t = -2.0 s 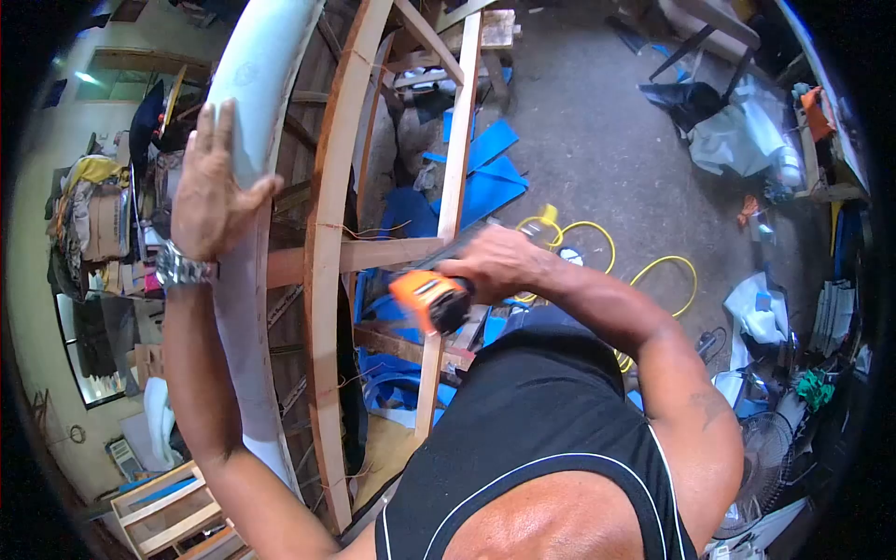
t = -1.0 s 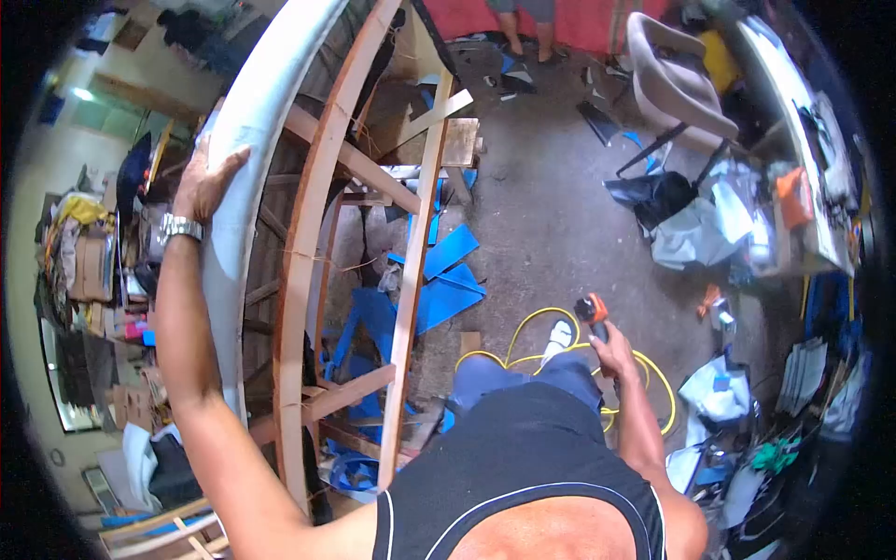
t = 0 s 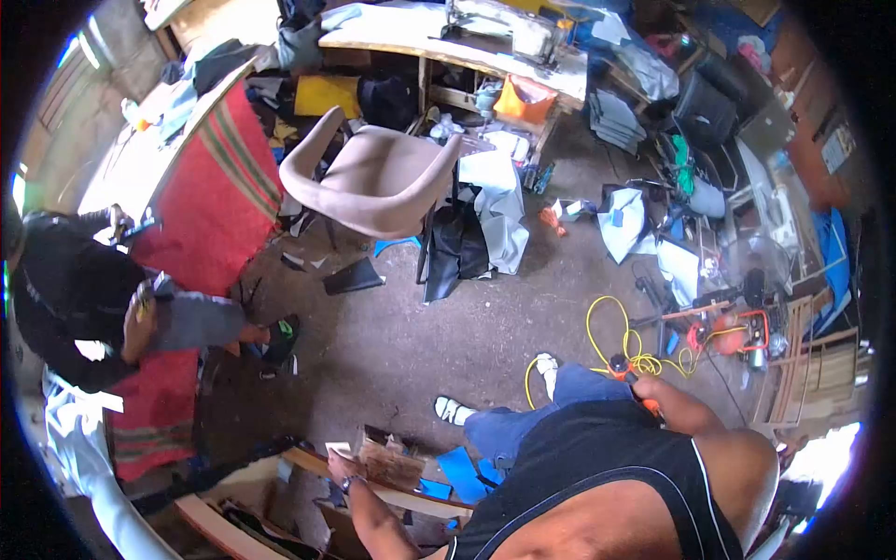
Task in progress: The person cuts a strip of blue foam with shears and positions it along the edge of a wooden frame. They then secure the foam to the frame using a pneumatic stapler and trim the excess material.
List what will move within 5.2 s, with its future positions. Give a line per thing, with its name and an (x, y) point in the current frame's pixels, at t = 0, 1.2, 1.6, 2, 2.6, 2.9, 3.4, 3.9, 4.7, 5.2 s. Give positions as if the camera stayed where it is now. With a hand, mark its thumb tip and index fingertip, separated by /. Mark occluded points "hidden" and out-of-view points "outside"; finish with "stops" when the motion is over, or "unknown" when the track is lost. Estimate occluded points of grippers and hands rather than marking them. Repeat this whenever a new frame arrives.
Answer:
orange pneumatic stapler with yellow hose: (633, 381) (591, 304) (525, 305) (546, 286) (575, 227) (547, 229) (505, 233) (524, 249) (605, 387) (630, 458)
notched brown cardboard piece: (340, 452) (430, 399) (321, 394) (429, 279) (546, 246) (535, 268) hidden hidden (606, 361) (684, 425)
black-handled hammer bunched with a yellow cutter: hidden hidden hidden (215, 111) (215, 111) (215, 111) (215, 111) (268, 178) hidden hidden
left hand: (358, 461)/(330, 451) (425, 393)/(375, 389) (328, 400)/(315, 403) (476, 278)/(481, 266) (443, 185)/(441, 177) (253, 372)/(271, 374) (195, 283)/(222, 276) (290, 244)/(294, 243) (500, 244)/(495, 249) (632, 299)/(628, 298)
right hand: (625, 388)/(637, 385) (595, 303)/(595, 309) (544, 313)/(540, 306) (542, 276)/(539, 289) (568, 229)/(563, 236) (539, 243)/(537, 247) (504, 244)/(501, 250) (515, 264)/(510, 274) (590, 383)/(584, 385) (629, 443)/(621, 446)

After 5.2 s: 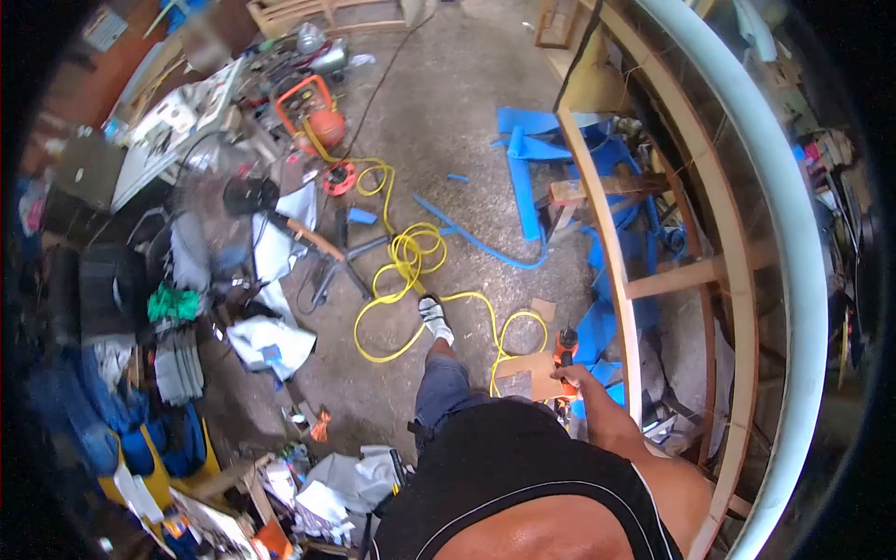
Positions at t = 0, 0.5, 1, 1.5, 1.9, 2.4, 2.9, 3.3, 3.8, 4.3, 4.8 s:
orange pneumatic stapler with yellow hose: (564, 357) (534, 127) (536, 46) (531, 7) (549, 40) (534, 54) (520, 55) (465, 53) (510, 76) (541, 54) (571, 29)
notched brown cardboard piece: (532, 375) (503, 247) (499, 179) (501, 133) (489, 139) (468, 106) (463, 90) (427, 83) (458, 116) (477, 106) (528, 119)
black-handled hammer bunched with a yellow cutter: hidden (358, 150) (370, 135) (411, 49) (474, 34) (523, 61) (578, 91) stops
long blue foam sheet: hidden (554, 133) (554, 133) (554, 133) (554, 133) (554, 133) (554, 133) (565, 144) (506, 69) (526, 31) (497, 29)
left hand: (397, 456)/(399, 461) (363, 157)/(355, 162) (394, 118)/(391, 122) (415, 26)/(411, 29) (485, 3)/(482, 3) (537, 36)/(541, 37) (558, 58)/(566, 65) (572, 105)/(575, 110) (501, 19)/(500, 23) (525, 14)/(523, 17) outside
right hand: (549, 375)/(552, 375) (526, 197)/(529, 198) (523, 91)/(528, 98) (517, 40)/(521, 47) (530, 57)/(531, 66) (527, 43)/(531, 54) (518, 49)/(518, 55) (472, 43)/(474, 50) (507, 62)/(508, 69) (526, 50)/(529, 57) (551, 42)/(555, 49)

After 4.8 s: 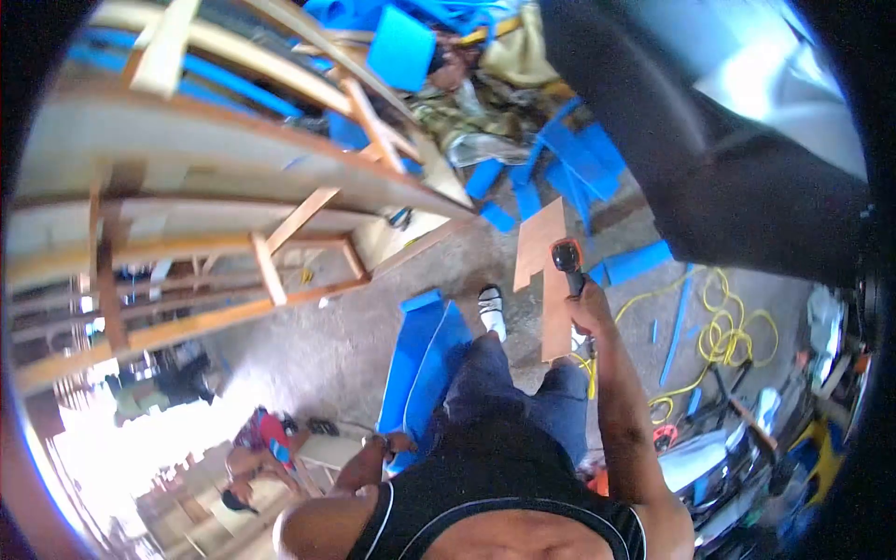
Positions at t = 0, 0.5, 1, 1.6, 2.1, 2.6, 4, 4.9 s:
orange pneumatic stapler with yellow hose: (571, 270) (422, 269) (491, 235) outside (690, 7) (692, 20) stops
notched brown cardboard piece: (546, 273) (400, 303) (404, 269) stops
long blue foam sheet: (420, 371) (407, 392) (403, 369) (378, 333) (373, 345) (346, 356) (683, 371) (528, 420)
left hand: (415, 443)/(413, 442) (396, 446)/(397, 447) (378, 377)/(377, 378) (396, 377)/(395, 381) (360, 374)/(361, 369) (318, 448)/(319, 416) (706, 442)/(703, 427) (513, 482)/(507, 469)
right hand: (570, 299)/(575, 286) (421, 295)/(425, 281) (457, 272)/(469, 264) outside outside (440, 430)/(447, 400) (746, 408)/(742, 404) (694, 422)/(697, 421)

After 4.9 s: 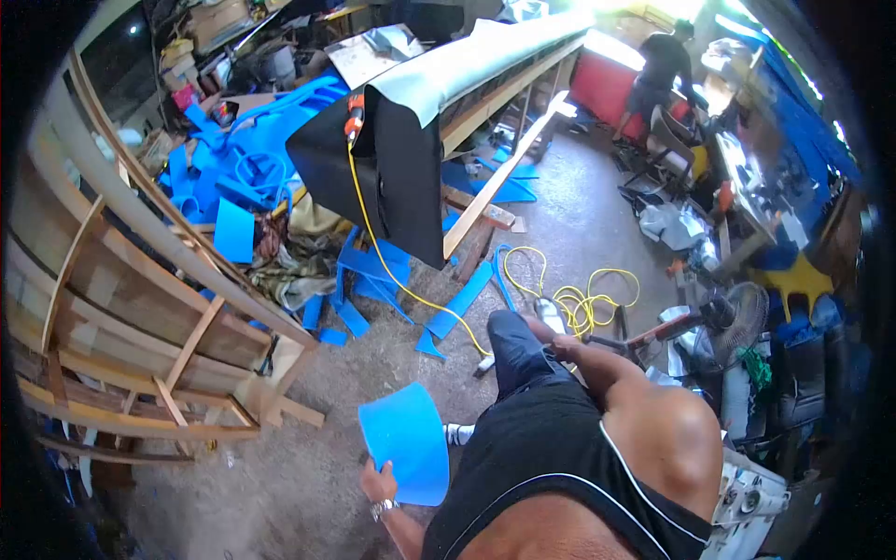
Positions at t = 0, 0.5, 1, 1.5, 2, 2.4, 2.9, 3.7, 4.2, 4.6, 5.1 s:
long blue foam sheet: (407, 444) (410, 460) (444, 359) (425, 388) (379, 403) (294, 283) (277, 181) (276, 62) (331, 156) (300, 214) (317, 295)
black-handled shears: hidden hidden hidden (613, 307) (592, 311) (556, 296) (384, 222) (313, 179) (335, 184) (328, 174) (357, 335)
left hand: (391, 467)/(378, 459) (404, 467)/(390, 458) (433, 377)/(414, 381) (414, 401)/(399, 409) (358, 397)/(349, 401) (264, 287)/(258, 288) (238, 198)/(249, 181) (276, 41)/(269, 34) (277, 241)/(292, 247) (299, 302)/(301, 302) (302, 296)/(319, 304)
right hand: (543, 346)/(552, 346) (521, 363)/(527, 365) (598, 335)/(598, 339) (593, 335)/(588, 334) (556, 363)/(547, 365) (525, 334)/(515, 338) (368, 251)/(376, 232) (295, 192)/(307, 184) (316, 191)/(332, 191) (316, 181)/(329, 185) (339, 349)/(351, 342)

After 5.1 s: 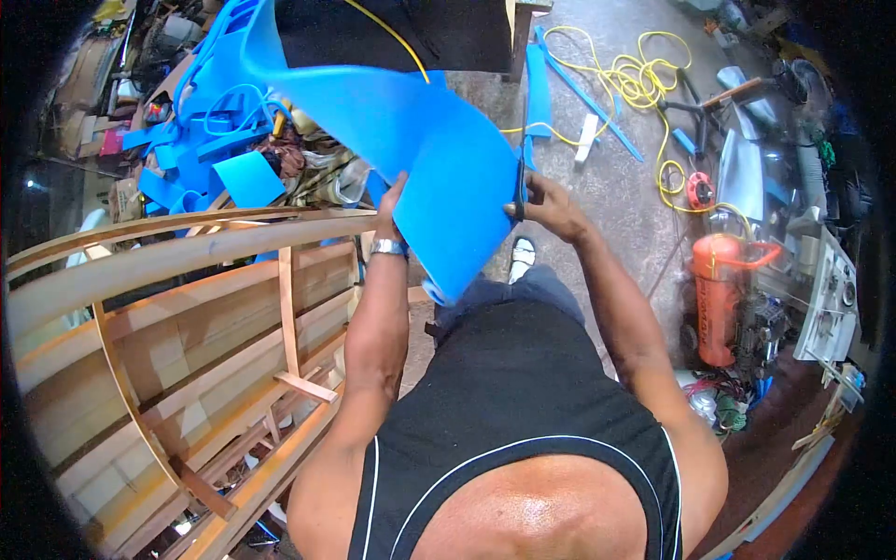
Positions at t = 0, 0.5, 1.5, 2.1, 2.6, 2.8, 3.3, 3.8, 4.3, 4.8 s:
long blue foam sheet: (427, 154) (403, 223) (462, 284) (499, 273) (518, 280) (518, 285) (524, 291) (518, 299) (495, 258) (493, 236)
black-handled shears: (521, 175) (496, 222) (522, 260) (654, 269) (640, 353) (632, 352) (566, 366) (559, 373) (551, 371) (540, 355)
left hand: (400, 169)/(424, 167) (420, 347)/(393, 268) (493, 368)/(495, 364) (536, 342)/(539, 348) (542, 334)/(541, 344) (538, 331)/(539, 341) (530, 330)/(531, 338) (526, 337)/(525, 345) (531, 352)/(526, 359) (519, 352)/(521, 362)
right hand: (512, 203)/(510, 187) (484, 232)/(481, 224) (521, 283)/(532, 278) (649, 269)/(647, 271) (638, 371)/(633, 360) (621, 386)/(615, 378) (575, 375)/(580, 382) (562, 384)/(567, 391) (548, 373)/(554, 389) (535, 356)/(550, 367)

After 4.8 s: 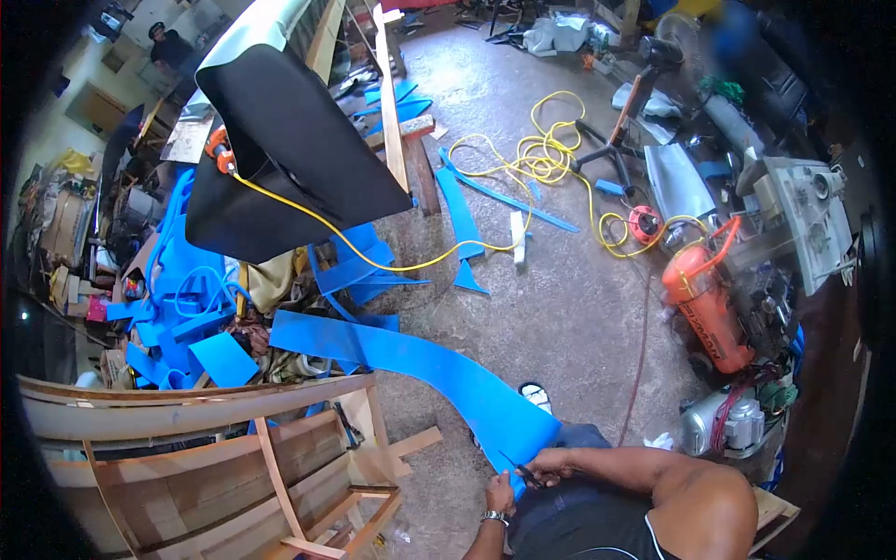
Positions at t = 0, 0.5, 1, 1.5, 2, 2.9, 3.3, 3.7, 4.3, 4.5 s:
long blue foam sheet: (441, 371) (461, 404) (477, 418) (475, 427) (462, 433) (452, 434) (455, 434) (452, 429) (439, 416) (446, 418)
black-handled shears: (519, 469) (518, 488) (534, 469) (532, 471) (521, 473) (510, 481) (506, 484) (492, 470) (516, 469) (514, 468)
left hand: (506, 472)/(513, 480) (485, 451)/(490, 458) (508, 460)/(513, 464) (518, 477)/(521, 477) (516, 495)/(519, 493) (511, 512)/(515, 509) (507, 514)/(514, 510) (515, 511)/(520, 509) (474, 455)/(480, 457) (478, 459)/(483, 462)
right hand: (516, 471)/(535, 477) (524, 494)/(530, 498) (543, 470)/(550, 477) (542, 472)/(547, 480) (531, 475)/(535, 482) (528, 479)/(529, 494) (524, 479)/(526, 496) (507, 471)/(508, 478) (524, 475)/(530, 478) (523, 471)/(529, 477)

